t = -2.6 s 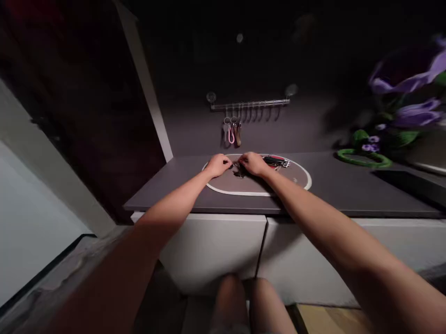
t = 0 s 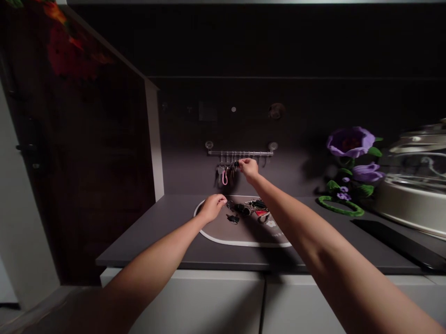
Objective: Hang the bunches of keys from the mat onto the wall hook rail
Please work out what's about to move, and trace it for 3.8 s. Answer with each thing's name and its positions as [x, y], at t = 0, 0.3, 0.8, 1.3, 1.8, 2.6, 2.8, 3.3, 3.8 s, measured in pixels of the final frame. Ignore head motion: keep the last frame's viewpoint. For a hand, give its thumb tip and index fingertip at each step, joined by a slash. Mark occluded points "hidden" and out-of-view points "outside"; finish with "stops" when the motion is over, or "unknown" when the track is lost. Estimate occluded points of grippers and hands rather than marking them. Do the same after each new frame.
left hand: [226, 201]/[228, 205] [226, 201]/[228, 205] [224, 201]/[226, 205] [224, 204]/[225, 206] [234, 218]/[235, 214] [234, 213]/[233, 211] [233, 207]/[231, 206] [230, 202]/[228, 202] [231, 204]/[229, 204]

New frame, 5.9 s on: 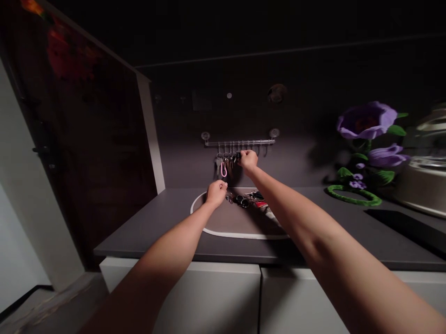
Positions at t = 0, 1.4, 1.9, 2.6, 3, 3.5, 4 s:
small bunch of silver keys: [230, 199] [230, 199] [230, 199] [229, 194] [229, 191] stops
left hand: [226, 184]/[228, 189] [225, 188]/[227, 188] [229, 194]/[230, 197] [228, 188]/[227, 189] [226, 184]/[227, 184] [229, 183]/[229, 183] [230, 182]/[231, 181]
right hand: [241, 150]/[238, 152] [240, 176]/[239, 174] [237, 190]/[234, 189] [235, 190]/[232, 189] [233, 189]/[231, 187] [232, 188]/[230, 186] [234, 184]/[233, 184]

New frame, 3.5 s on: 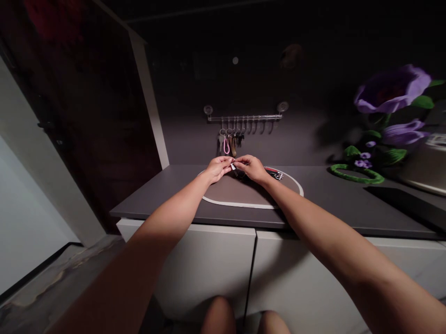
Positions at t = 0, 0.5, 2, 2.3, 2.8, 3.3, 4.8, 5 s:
small bunch of silver keys: [233, 167] [235, 164] hidden [246, 137] [246, 138] hidden [247, 138] [247, 138]
left hand: [232, 159]/[232, 159] [233, 158]/[234, 157] [235, 166]/[238, 168] [236, 165]/[238, 168] [237, 165]/[239, 167] [238, 166]/[240, 167] [239, 171]/[240, 173] [239, 171]/[240, 173]

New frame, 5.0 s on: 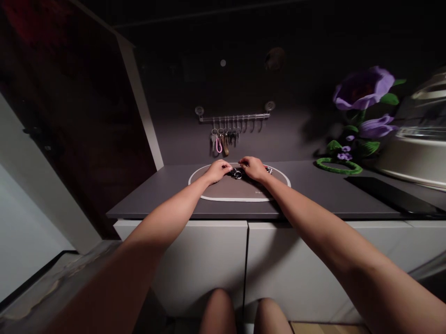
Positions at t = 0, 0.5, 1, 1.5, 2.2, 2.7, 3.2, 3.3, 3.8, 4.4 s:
key bunch with black fob and large ring: [236, 173] [234, 169] [229, 165] [226, 160] [228, 160] [231, 163] [231, 163] [232, 162] [240, 147] [245, 138]
left hand: [232, 168]/[232, 170] [233, 162]/[232, 163] [226, 153]/[226, 156] [225, 149]/[224, 152] [227, 150]/[226, 152] [228, 152]/[227, 153] [229, 152]/[228, 153] [229, 152]/[229, 152] [230, 155]/[230, 154] [231, 161]/[232, 163]
right hand: [242, 164]/[238, 163] [240, 165]/[236, 164] [238, 162]/[234, 159] [228, 160]/[230, 154] [235, 159]/[231, 155] [234, 155]/[231, 156] [232, 153]/[233, 155] [233, 152]/[233, 154] [241, 134]/[244, 137] [247, 125]/[247, 126]

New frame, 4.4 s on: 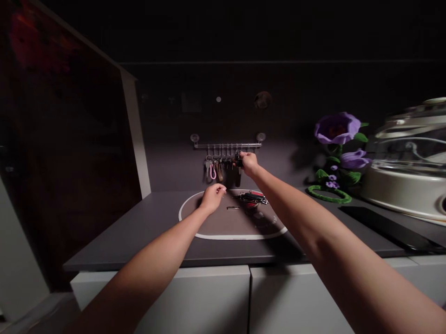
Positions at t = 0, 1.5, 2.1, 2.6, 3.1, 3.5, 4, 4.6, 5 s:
key bunch with metal clasp: [235, 208] [235, 208] [235, 208] [238, 200] [232, 198] [231, 199] [231, 199] [238, 197] [245, 192]
left hand: [225, 189]/[226, 191] [233, 197]/[233, 195] [236, 209]/[235, 209] [229, 197]/[228, 200] [219, 183]/[223, 186] [215, 180]/[218, 183] [217, 180]/[219, 182] [219, 180]/[221, 185] [230, 186]/[229, 192]
right hand: [240, 153]/[240, 155] [244, 162]/[244, 164] [247, 193]/[245, 192] [246, 193]/[242, 192] [243, 194]/[238, 192] [236, 196]/[233, 194] [230, 196]/[230, 195] [238, 185]/[239, 186] [245, 178]/[245, 180]

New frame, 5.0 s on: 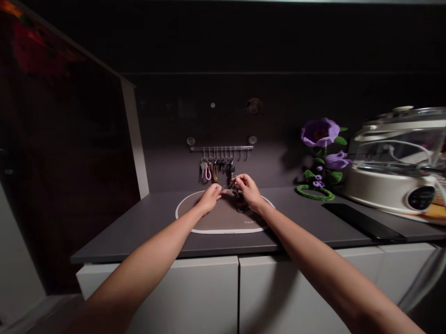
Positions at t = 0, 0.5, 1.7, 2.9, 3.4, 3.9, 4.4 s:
key bunch with metal clasp: [236, 190] [235, 184] [236, 169] stops
left hand: [223, 186]/[222, 191] [230, 195]/[230, 194] [227, 193]/[227, 196] [228, 196]/[228, 195] [240, 192]/[242, 189] [243, 199]/[251, 194] [239, 194]/[242, 195]
right hand: [236, 178]/[236, 180] [237, 169]/[238, 172] [236, 154]/[237, 160] [243, 169]/[242, 166] [255, 189]/[253, 185] [257, 193]/[252, 190] [255, 193]/[250, 190]

